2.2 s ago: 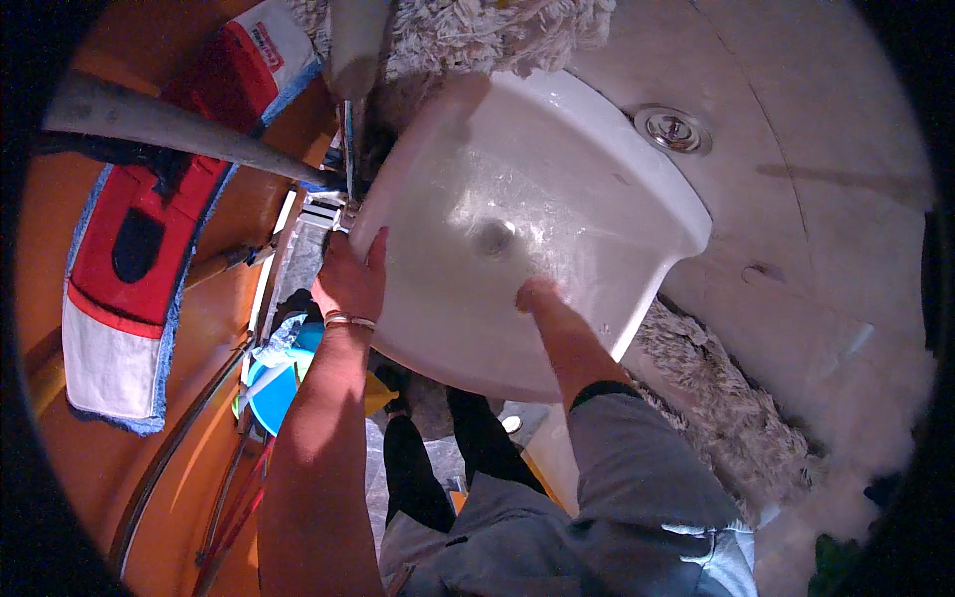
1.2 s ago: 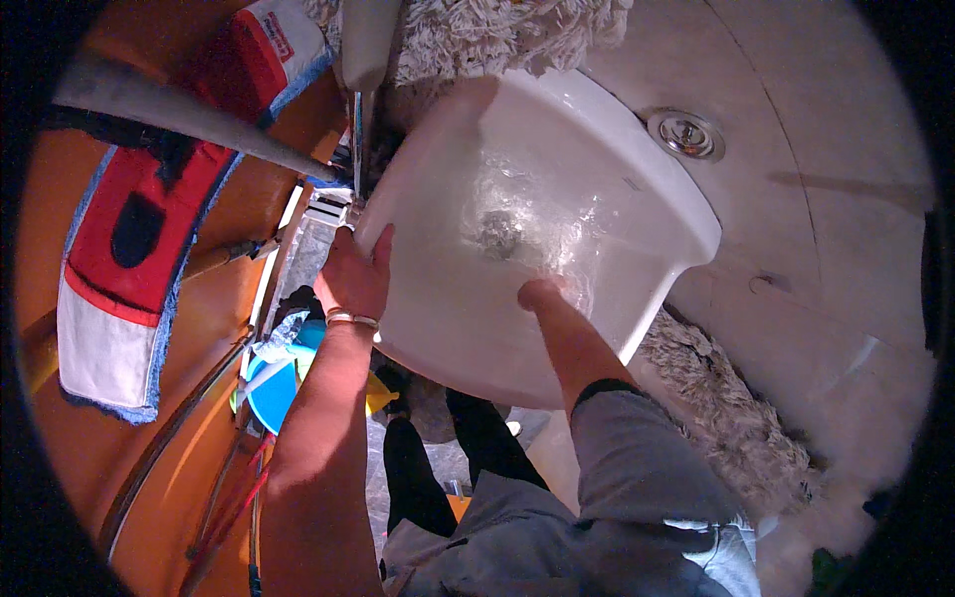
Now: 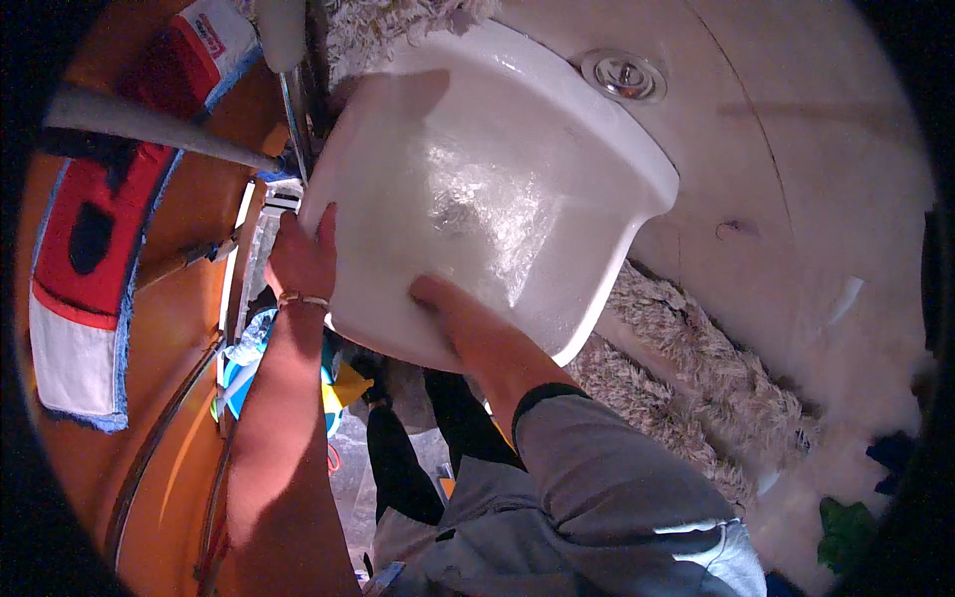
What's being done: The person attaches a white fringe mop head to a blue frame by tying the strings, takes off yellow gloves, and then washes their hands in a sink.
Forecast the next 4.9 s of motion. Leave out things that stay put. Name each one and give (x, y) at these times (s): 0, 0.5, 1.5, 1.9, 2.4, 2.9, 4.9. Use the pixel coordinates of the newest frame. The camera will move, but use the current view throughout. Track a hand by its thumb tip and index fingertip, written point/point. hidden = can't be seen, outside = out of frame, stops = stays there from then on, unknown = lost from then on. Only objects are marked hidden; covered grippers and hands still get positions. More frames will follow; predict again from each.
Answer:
right hand: (411, 293)/(406, 286) (514, 291)/(517, 268) (532, 341)/(539, 342) stops

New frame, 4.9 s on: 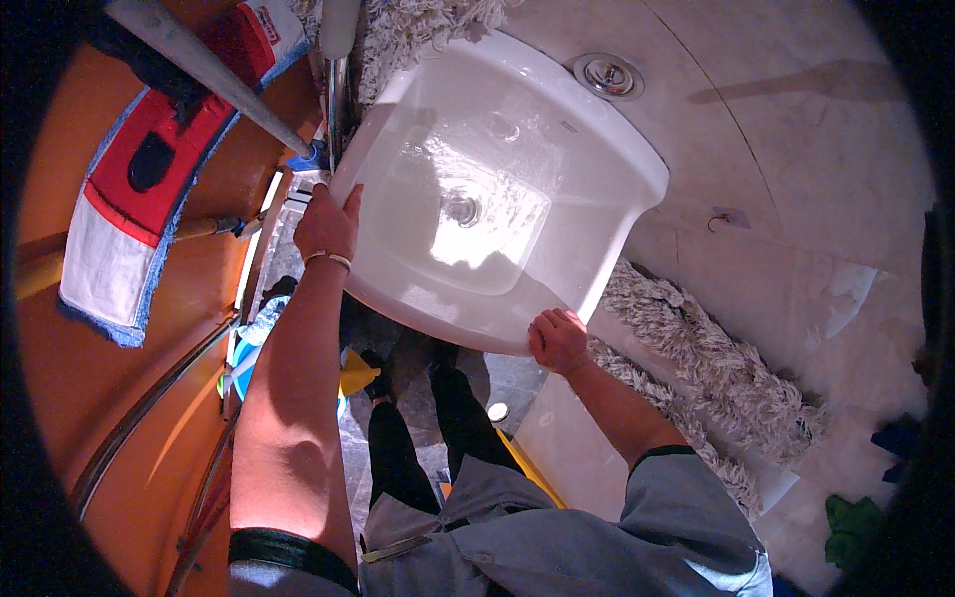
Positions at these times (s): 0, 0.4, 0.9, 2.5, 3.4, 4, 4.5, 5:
left hand: (360, 189)/(328, 198) (360, 188)/(327, 197) (359, 187)/(327, 198) (361, 203)/(332, 199) (351, 206)/(320, 204) stops

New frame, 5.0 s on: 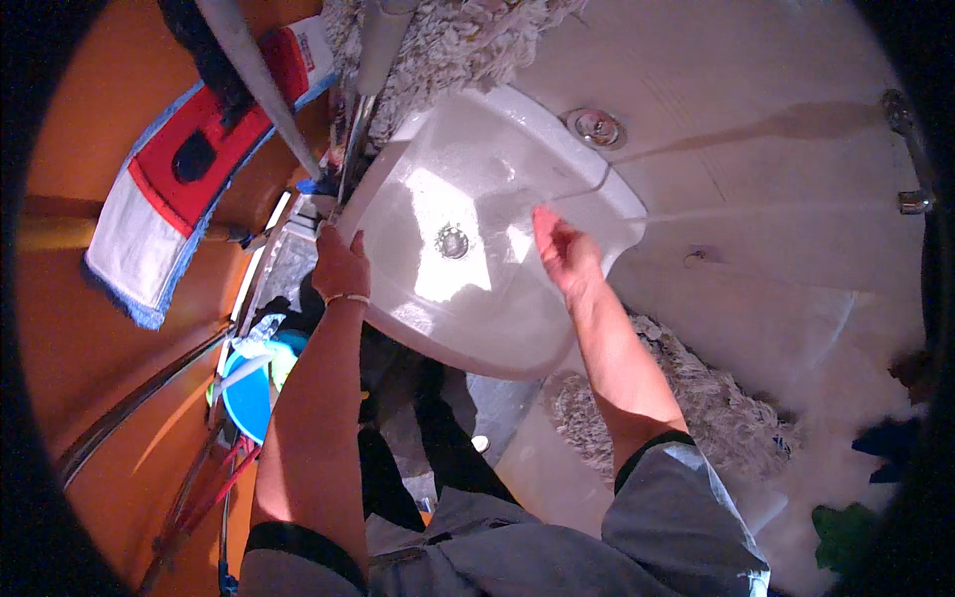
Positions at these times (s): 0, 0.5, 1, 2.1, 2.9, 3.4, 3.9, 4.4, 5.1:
round metal drain stopper: (595, 127) (601, 132) (452, 287) (454, 244) stops
left hand: (357, 232)/(330, 227) (362, 231)/(339, 232) (362, 232)/(338, 233) (362, 238)/(336, 237) (363, 237)/(335, 238) (363, 237)/(337, 236) (492, 170)/(493, 174) (546, 200)/(539, 191) (592, 276)/(606, 216)
right hand: (557, 221)/(547, 213) (588, 129)/(601, 126) (452, 280)/(458, 278) (455, 244)/(462, 239) (457, 247)/(461, 238) (486, 229)/(486, 235) (530, 199)/(523, 190) (582, 226)/(536, 214) (593, 193)/(552, 179)

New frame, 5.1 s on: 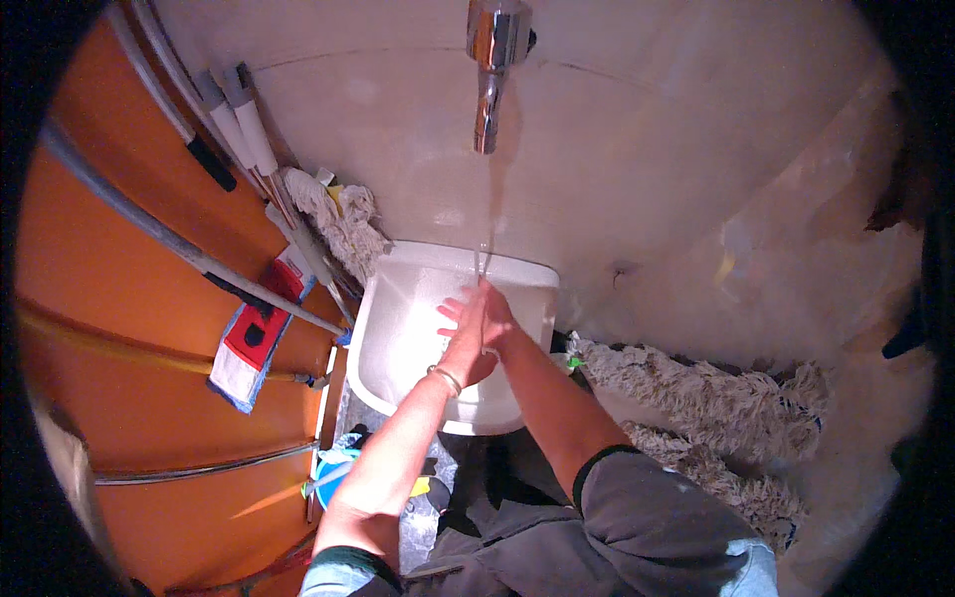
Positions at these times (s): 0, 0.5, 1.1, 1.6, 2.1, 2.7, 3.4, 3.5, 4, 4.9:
green towel: hidden hidden hidden hidden hidden (615, 476) outside hidden outside (560, 551)
chrome faucet handle: (498, 27) (498, 27) (489, 10) (531, 14) stops
left hand: (494, 334)/(486, 290) (414, 445)/(408, 409) (354, 515)/(343, 494) (362, 482)/(357, 468) (416, 485)/(413, 469) (523, 524)/(580, 498) unknown
right hand: (482, 278)/(461, 280) (491, 259)/(516, 204) (470, 81)/(491, 4) unknown

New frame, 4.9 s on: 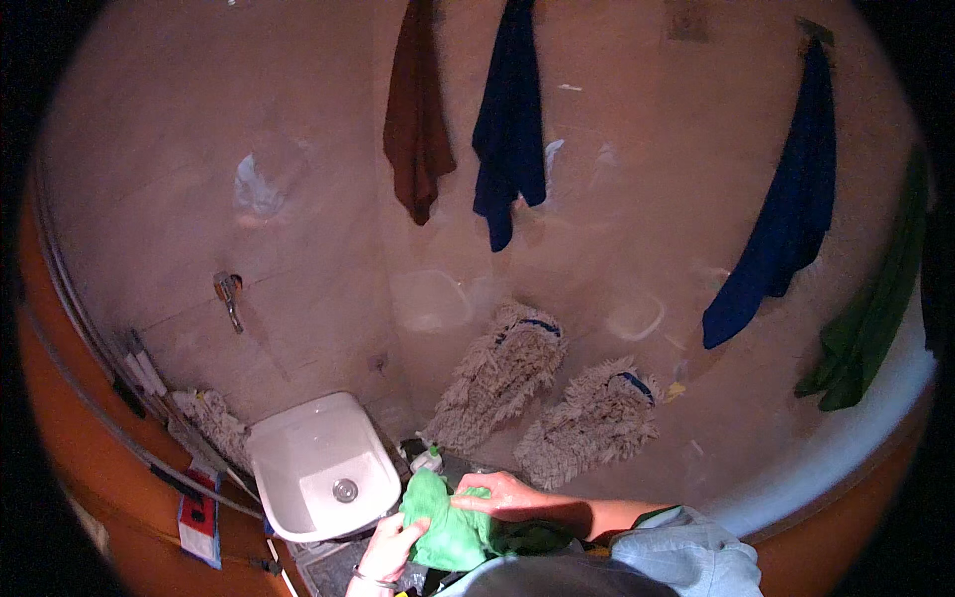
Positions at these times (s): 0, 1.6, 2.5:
green towel: (445, 525) (630, 119) hidden
left hand: (421, 523)/(430, 511) (370, 554)/(370, 557) outside
right hand: (457, 501)/(458, 497) outside (519, 300)/(506, 290)

